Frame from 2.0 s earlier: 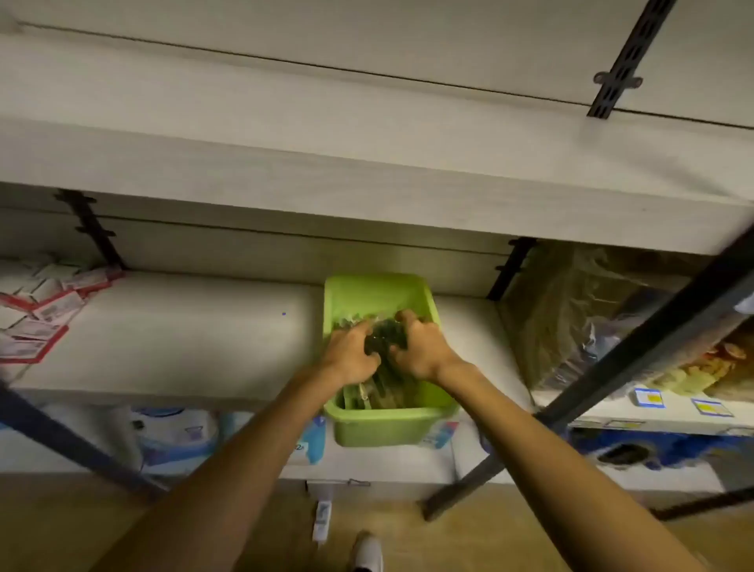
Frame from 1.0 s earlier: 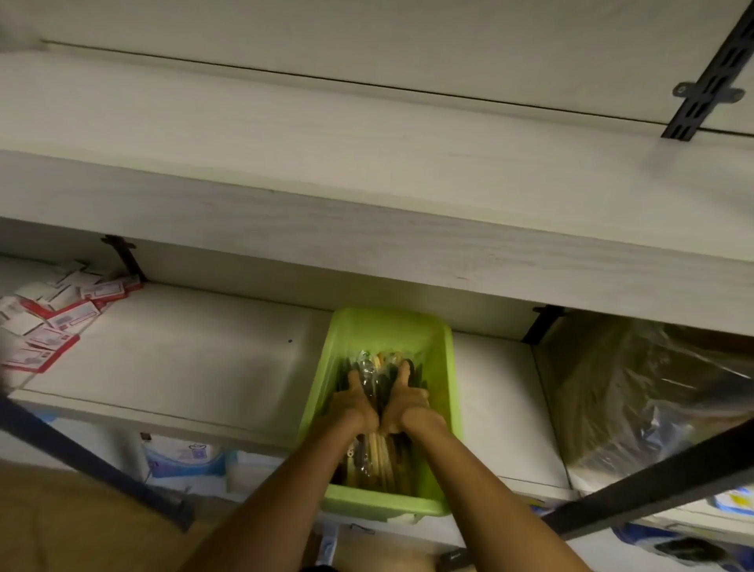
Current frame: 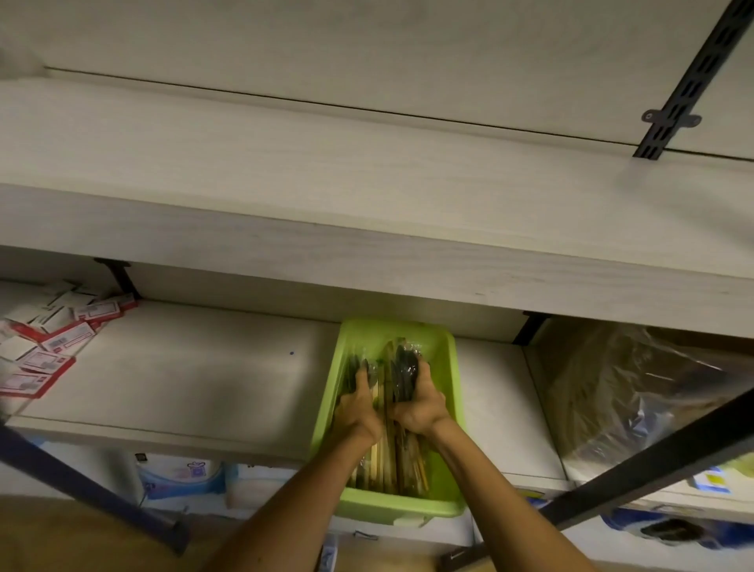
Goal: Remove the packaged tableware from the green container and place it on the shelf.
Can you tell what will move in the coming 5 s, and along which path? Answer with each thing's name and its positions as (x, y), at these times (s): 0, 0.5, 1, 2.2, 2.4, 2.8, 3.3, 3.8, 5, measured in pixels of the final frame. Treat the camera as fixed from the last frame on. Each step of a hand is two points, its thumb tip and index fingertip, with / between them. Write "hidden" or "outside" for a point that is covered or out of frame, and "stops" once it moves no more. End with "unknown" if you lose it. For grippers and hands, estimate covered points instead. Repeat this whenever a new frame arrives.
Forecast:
bundle of wrapped spoons and chopsticks: (365, 419) (374, 421) (373, 425) (488, 502) outside outside outside outside outside
bundle of wrapped spoons and chopsticks: (408, 407) (411, 406) (414, 406) (606, 540) outside outside outside outside outside
left hand: (370, 392)/(369, 368) (387, 406)/(378, 372) (400, 415)/(378, 383) (529, 504)/(533, 427) outside/(670, 499) outside outside outside outside
right hand: (381, 408)/(413, 355) (388, 406)/(418, 352) (394, 409)/(422, 352) (558, 512)/(622, 434) outside outside outside outside outside

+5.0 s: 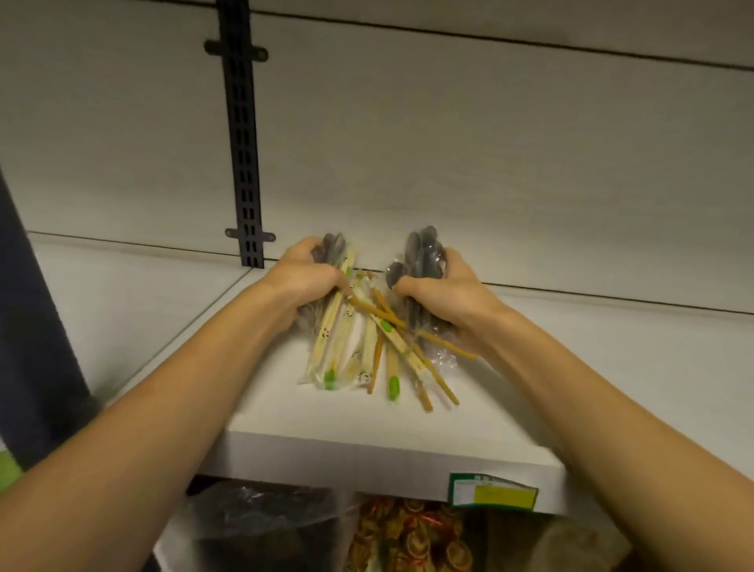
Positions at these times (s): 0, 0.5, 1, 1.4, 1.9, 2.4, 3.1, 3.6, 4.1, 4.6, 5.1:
bundle of wrapped spoons and chopsticks: (330, 301) (355, 294) (352, 289) (337, 288) (315, 280) (315, 279) (371, 253) (409, 250) (559, 302) (592, 322) (661, 320)
bundle of wrapped spoons and chopsticks: (424, 295) (435, 304) (455, 298) (426, 315) (432, 305) (428, 309) (459, 305) (571, 283) outside (735, 348) (734, 336)
left hand: (357, 280)/(336, 241) (367, 283)/(361, 241) (372, 284)/(353, 243) (357, 278)/(342, 240) (340, 275)/(298, 225) (353, 290)/(312, 242) (360, 259)/(339, 218) (438, 253)/(425, 218) (709, 324)/(685, 293) outside/(721, 305) (704, 345)/(642, 296)
right hand: (392, 285)/(414, 260) (404, 286)/(427, 275) (431, 282)/(436, 272) (389, 294)/(419, 279) (429, 284)/(446, 265) (415, 313)/(439, 275) (421, 324)/(440, 266) (558, 284)/(559, 266) outside outside outside/(733, 274)

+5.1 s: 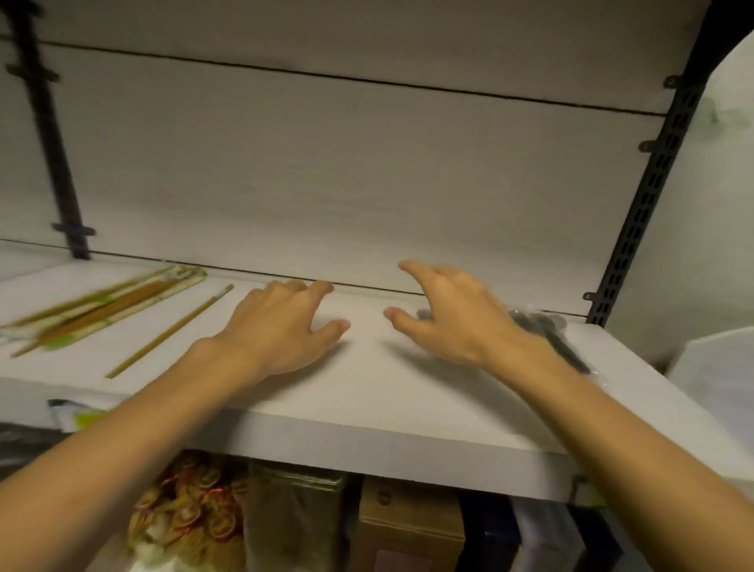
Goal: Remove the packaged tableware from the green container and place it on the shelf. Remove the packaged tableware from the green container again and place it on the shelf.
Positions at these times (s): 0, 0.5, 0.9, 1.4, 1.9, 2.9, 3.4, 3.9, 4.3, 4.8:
left hand: (351, 316)/(334, 278) outside outside outside outside unknown
right hand: (387, 306)/(400, 258) outside/(42, 330) outside outside outside unknown

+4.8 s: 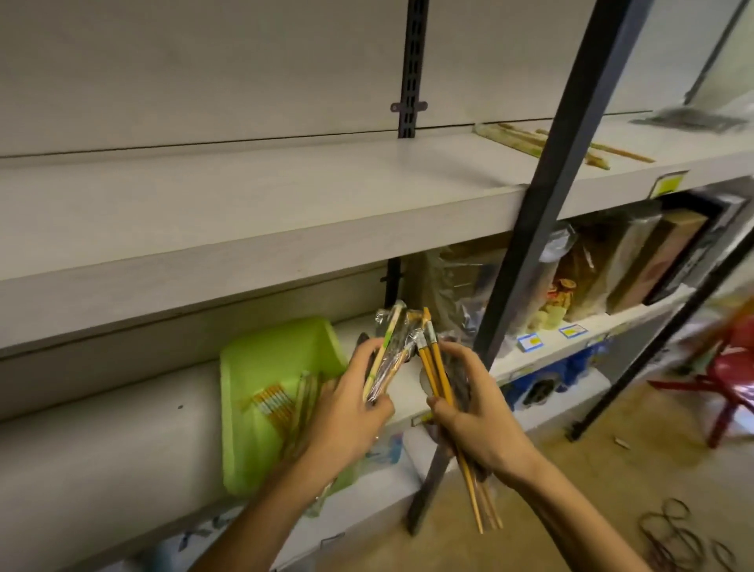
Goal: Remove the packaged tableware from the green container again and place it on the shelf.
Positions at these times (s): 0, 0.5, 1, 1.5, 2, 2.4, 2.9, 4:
bunch of metal spoons and wrapped chopsticks: (371, 383) (635, 377) outside (641, 103) (553, 122) (553, 128) (537, 135) (536, 133)
bunch of wrapped spoons and brown chopsticks: (451, 407) (732, 418) outside (687, 106) (579, 128) (570, 139) (576, 134) (580, 128)
left hand: (386, 396)/(394, 339) (630, 400)/(646, 342) outside (665, 95)/(648, 63) (567, 125)/(537, 99) (565, 106)/(534, 95) (542, 109)/(523, 99) (534, 112)/(521, 103)
right hand: (433, 399)/(432, 344) (693, 413)/(701, 356) outside (676, 90)/(683, 60) (566, 112)/(567, 100) (563, 126)/(558, 107) (567, 122)/(558, 100) (571, 112)/(567, 80)

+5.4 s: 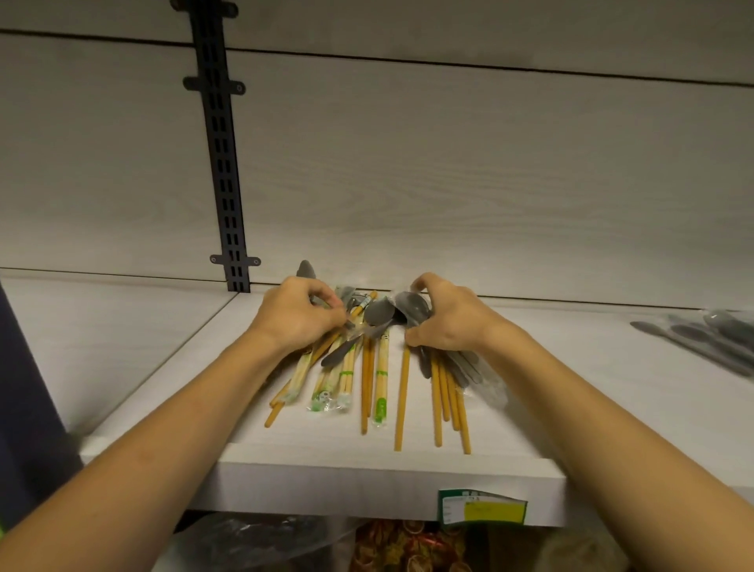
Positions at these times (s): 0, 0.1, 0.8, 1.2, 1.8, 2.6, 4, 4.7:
bunch of metal spoons and wrapped chopsticks: (309, 324) (306, 324) (310, 327) (316, 326) (295, 319) (304, 324) (315, 304) (586, 285)
bunch of wrapped spoons and brown chopsticks: (448, 342) (447, 342) (437, 321) (422, 310) (445, 331) (421, 327) (428, 316) (701, 314)
left hand: (351, 309)/(346, 307) (340, 314)/(341, 306) (362, 319)/(341, 325) (355, 299)/(351, 318) (325, 305)/(326, 295) (355, 318)/(340, 306) (331, 285)/(325, 299) (587, 271)/(592, 270)
right hand: (402, 335)/(408, 285) (406, 343)/(408, 290) (390, 309)/(412, 276) (368, 308)/(399, 265) (407, 329)/(418, 282) (377, 321)/(404, 302) (397, 310)/(402, 270) (660, 311)/(657, 270)

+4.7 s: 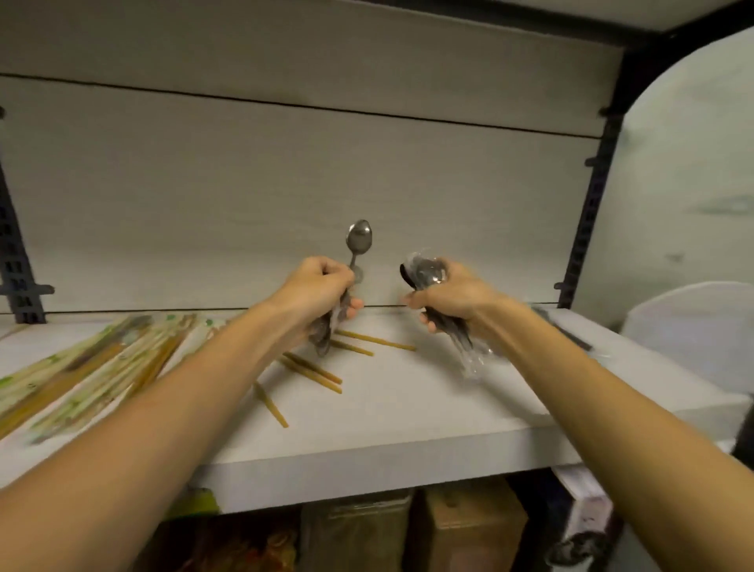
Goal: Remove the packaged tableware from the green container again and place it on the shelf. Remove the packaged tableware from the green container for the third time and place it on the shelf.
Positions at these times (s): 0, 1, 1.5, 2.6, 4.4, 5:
bunch of metal spoons and wrapped chopsticks: (342, 289) (445, 354) (445, 354) hidden hidden hidden
bunch of wrapped spoons and brown chopsticks: (442, 307) (493, 340) (493, 340) hidden hidden hidden
left hand: (346, 277)/(353, 276) (430, 330)/(416, 309) (128, 473)/(130, 437) outside outside unknown
right hand: (410, 307)/(415, 273) (470, 309)/(482, 277) (206, 439)/(233, 367) outside outside unknown

